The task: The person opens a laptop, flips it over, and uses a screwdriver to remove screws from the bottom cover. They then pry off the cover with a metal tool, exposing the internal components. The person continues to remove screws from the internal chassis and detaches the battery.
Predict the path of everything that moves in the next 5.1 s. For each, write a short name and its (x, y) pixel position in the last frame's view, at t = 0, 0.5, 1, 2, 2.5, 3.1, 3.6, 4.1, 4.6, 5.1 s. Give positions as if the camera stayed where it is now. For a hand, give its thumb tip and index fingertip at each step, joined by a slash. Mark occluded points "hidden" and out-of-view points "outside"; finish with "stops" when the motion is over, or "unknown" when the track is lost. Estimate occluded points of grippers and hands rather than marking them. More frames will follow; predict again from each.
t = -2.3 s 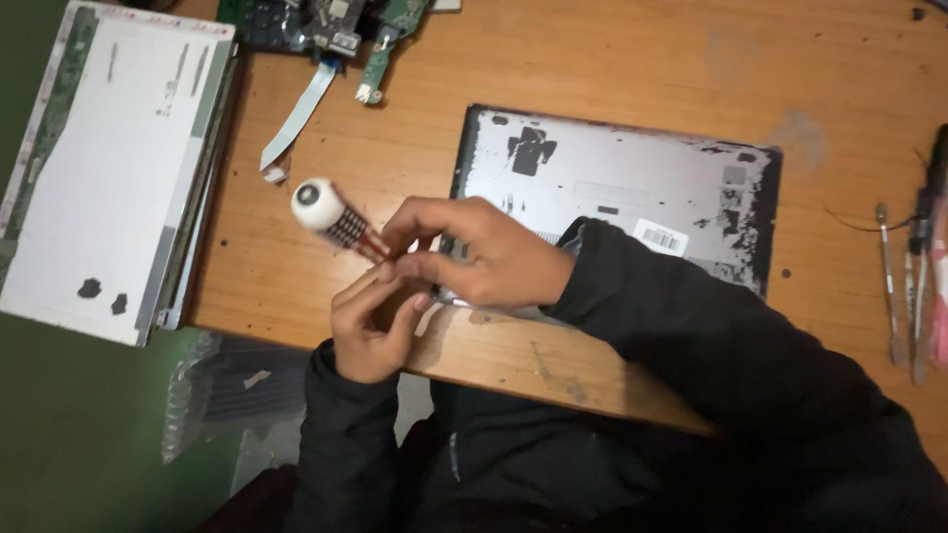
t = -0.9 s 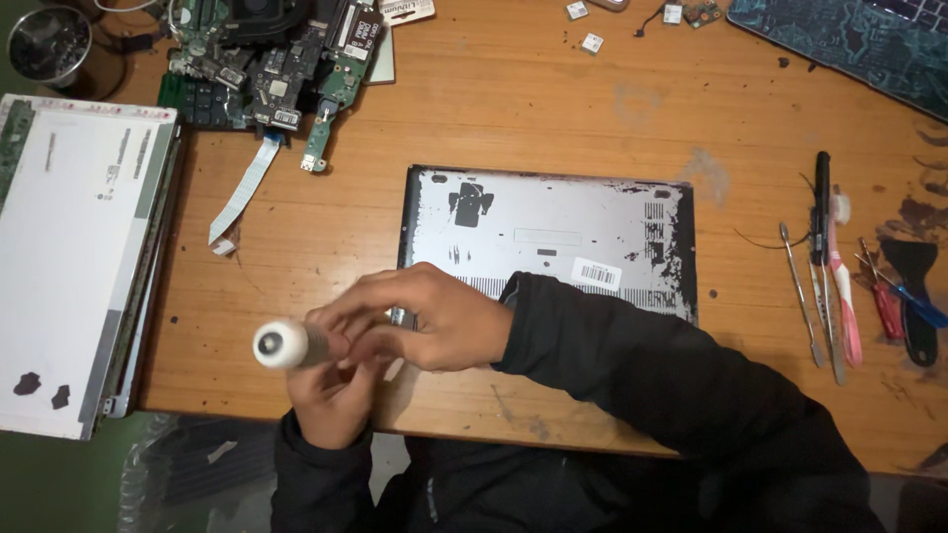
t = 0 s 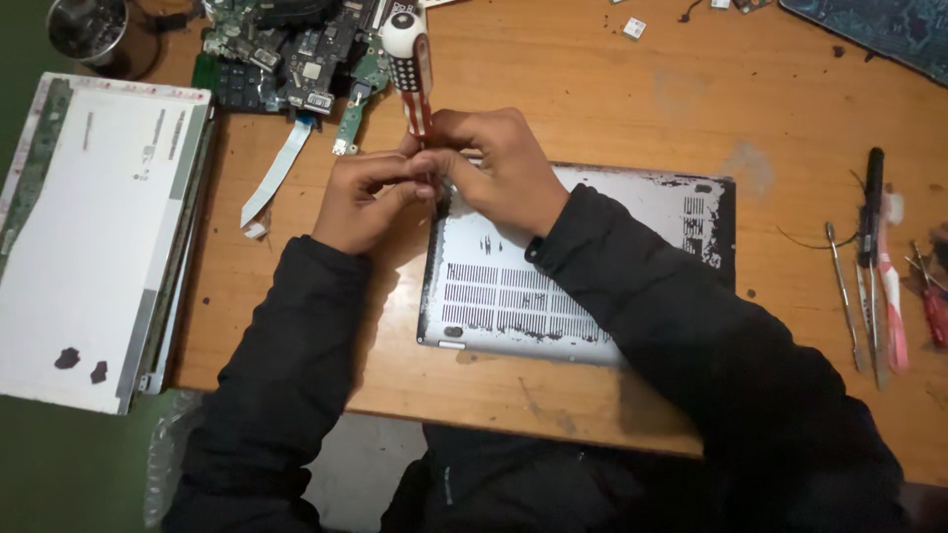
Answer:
flag-pattern screwdriver: (421, 130) (426, 134) (423, 142) (467, 92) (450, 63) (426, 61) (437, 81) (641, 71) (815, 155) (809, 152)
silver laptop bottom cover: (570, 274) (570, 274) (570, 274) (570, 274) (570, 274) (570, 274) (570, 274) (584, 254) (593, 252) (596, 253)
laptop body: (570, 277) (570, 277) (570, 277) (570, 277) (570, 277) (570, 277) (570, 277) (583, 257) (592, 255) (595, 256)
left hand: (420, 187)/(430, 173) (434, 191)/(431, 173) (439, 195)/(428, 172) (439, 154)/(442, 139) (443, 134)/(449, 126) (450, 133)/(441, 113) (453, 133)/(436, 115) (585, 141)/(586, 123) (605, 171)/(603, 156) (605, 178)/(605, 158)
right hand: (425, 158)/(415, 146) (424, 161)/(409, 140) (417, 188)/(414, 163) (445, 107)/(431, 70) (434, 78)/(434, 62) (429, 95)/(429, 70) (422, 108)/(417, 90) (654, 88)/(648, 58) (814, 178)/(829, 153) (893, 298)/(912, 283)

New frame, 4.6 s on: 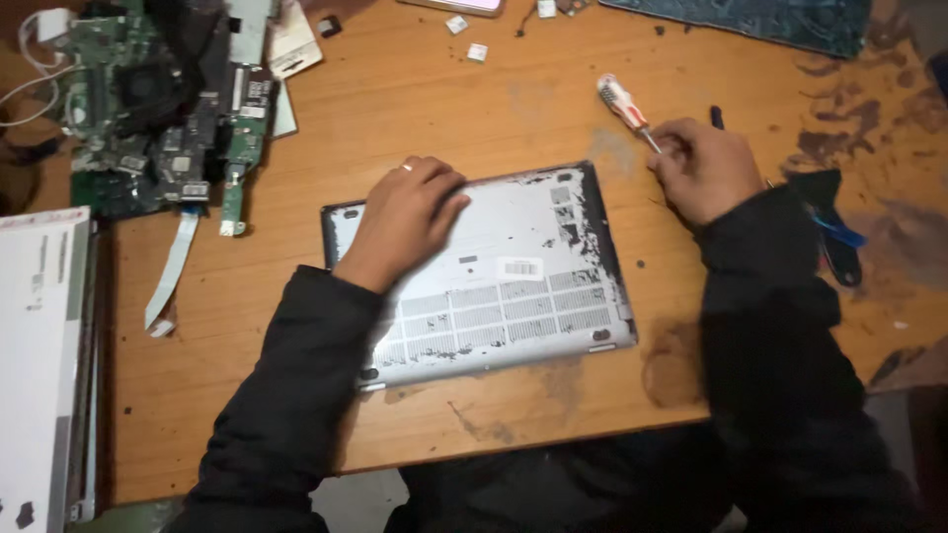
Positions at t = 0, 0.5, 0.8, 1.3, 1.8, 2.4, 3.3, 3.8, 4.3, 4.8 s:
thin metal pry tool: (708, 247) (708, 247) (708, 247) (723, 229) (786, 287) (615, 413) (614, 411) (619, 353) (624, 336) (595, 437)
right hand: (654, 160)/(660, 135) (739, 252)/(748, 235) (781, 264)/(789, 259) (733, 252)/(749, 255) (794, 260)/(804, 219) (575, 396)/(582, 389) (581, 397)/(579, 383) (587, 367)/(580, 350) (596, 356)/(588, 345) (565, 409)/(568, 399)

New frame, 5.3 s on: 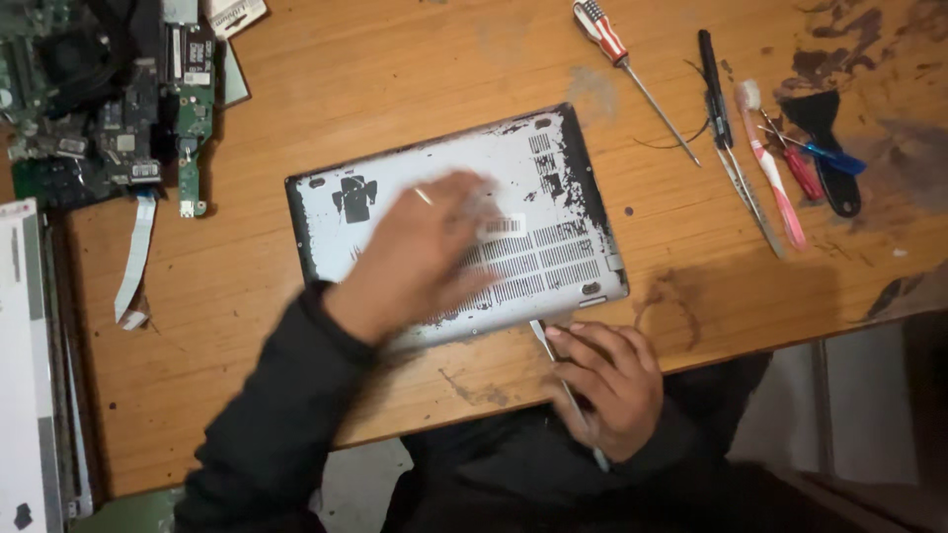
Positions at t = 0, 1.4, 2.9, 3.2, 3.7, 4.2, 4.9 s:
silver laptop bottom cover: (456, 231) (458, 231) (458, 228) (455, 221) (454, 222) (455, 222) (389, 95)
thin metal pry tool: (570, 394) (765, 325) (741, 255) (741, 252) (753, 224) (732, 200) (779, 199)
left hand: (493, 279)/(490, 223) (534, 338)/(563, 290) (610, 295)/(627, 231) (598, 283)/(614, 255) (596, 295)/(608, 269) (602, 295)/(614, 268) (400, 242)/(384, 218)
right hand: (547, 381)/(559, 364) (730, 308)/(697, 300) (725, 240)/(686, 259) (724, 238)/(685, 257) (718, 208)/(688, 223) (696, 189)/(665, 211) (759, 180)/(714, 190)

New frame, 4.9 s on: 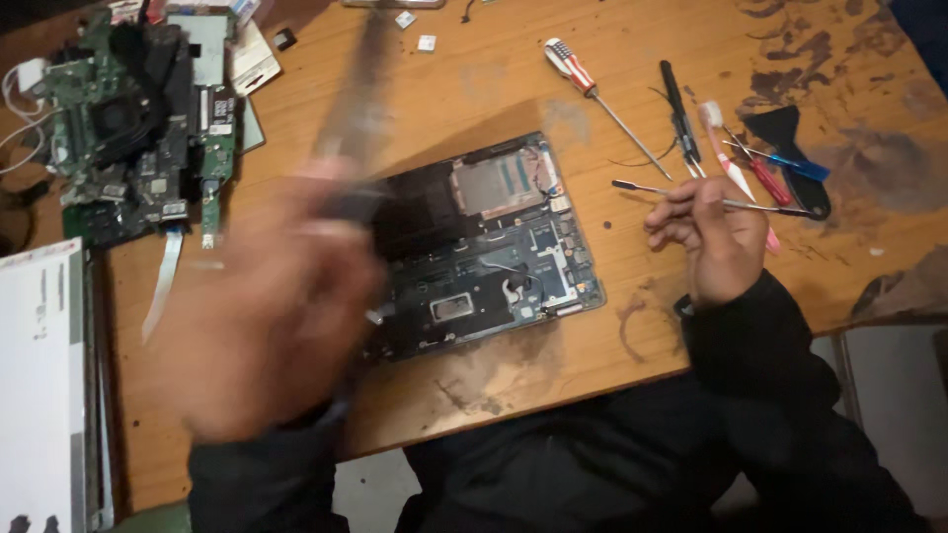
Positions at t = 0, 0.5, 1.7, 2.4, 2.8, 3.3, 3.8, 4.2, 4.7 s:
silver laptop bottom cover: (353, 133) (102, 375) (122, 369) stops
laptop body: (452, 252) (452, 252) (452, 252) (450, 260) (453, 265) (463, 275) (441, 278) (427, 272) (470, 288)
thin metal pry tool: (714, 200) (700, 206) (683, 236) (651, 236) (644, 224) stops
left hand: (361, 257)/(346, 237) outside outside (351, 363)/(288, 332) (348, 379)/(306, 365) (640, 404)/(641, 389) (423, 473)/(440, 434) (332, 259)/(274, 229) (353, 367)/(329, 363)
right hand: (713, 185)/(677, 197) (710, 191)/(680, 211) (678, 243)/(684, 215) (651, 236)/(682, 233) (534, 283)/(563, 216) (322, 226)/(388, 177) (420, 453)/(384, 393) (450, 443)/(429, 424) (593, 364)/(624, 275)

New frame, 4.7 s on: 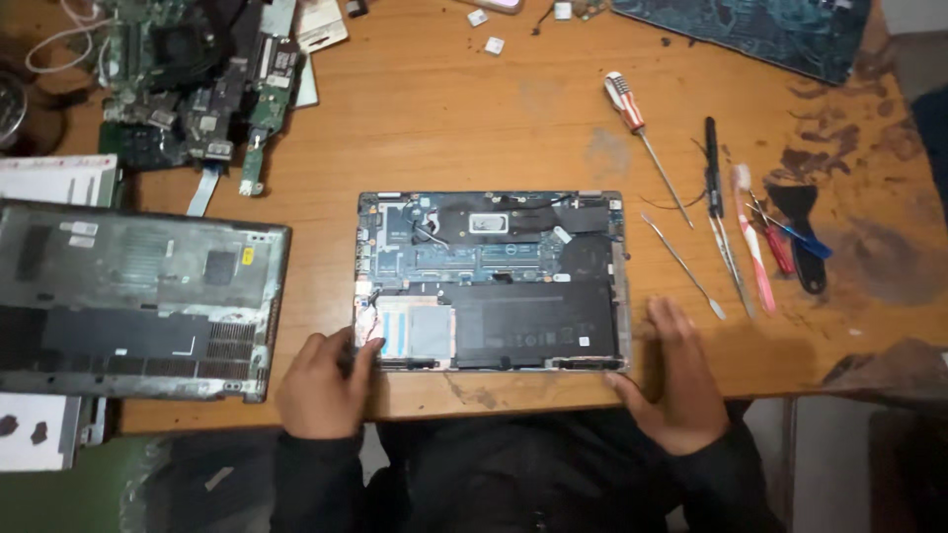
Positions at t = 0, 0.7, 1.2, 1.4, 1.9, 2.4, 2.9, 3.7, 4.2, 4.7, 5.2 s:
flag-pattern screwdriver: (644, 139) (644, 139) (644, 139) (644, 139) (644, 139) (644, 139) (651, 136) (702, 157) (534, 230) (570, 224) (524, 240)
left hand: (376, 340)/(351, 332) (367, 341)/(358, 337) (473, 368)/(446, 334) (486, 366)/(460, 328) (486, 363)/(462, 327) (485, 362)/(460, 328) (488, 368)/(460, 327) (455, 280)/(452, 263) (475, 241)/(475, 233) (485, 322)/(484, 276) (491, 323)/(484, 273)
right hand: (608, 374)/(655, 295) (583, 361)/(619, 285) (580, 313)/(606, 261) (597, 312)/(620, 264) (637, 297)/(654, 260) (756, 268)/(764, 266) (684, 195)/(702, 193) (618, 153)/(609, 154) (506, 261)/(510, 259) (515, 256)/(519, 250) (502, 271)/(501, 262)

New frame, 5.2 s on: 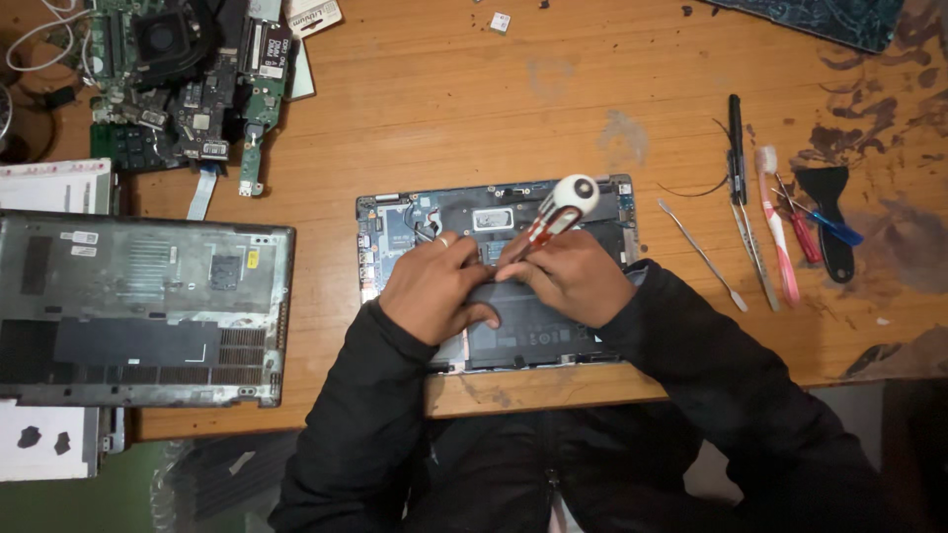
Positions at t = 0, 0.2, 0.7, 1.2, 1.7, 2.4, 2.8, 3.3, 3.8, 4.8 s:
flag-pattern screwdriver: (530, 246) (524, 251) (494, 275) (497, 255) (507, 274) (508, 282) (496, 270) (501, 257) (509, 267) (518, 268)
left hand: (496, 330)/(489, 278) (495, 330)/(486, 275) (497, 333)/(488, 272) (499, 294)/(489, 263) (501, 288)/(500, 265) (499, 288)/(487, 266) (494, 284)/(488, 269) (498, 282)/(490, 264) stops
right hand: (508, 279)/(506, 270) (505, 282)/(502, 273) (495, 291)/(491, 261) (509, 274)/(509, 259) (496, 291)/(499, 268) (492, 299)/(497, 270) (496, 292)/(496, 267) (498, 287)/(501, 256) (501, 283)/(504, 259) (510, 277)/(506, 235)

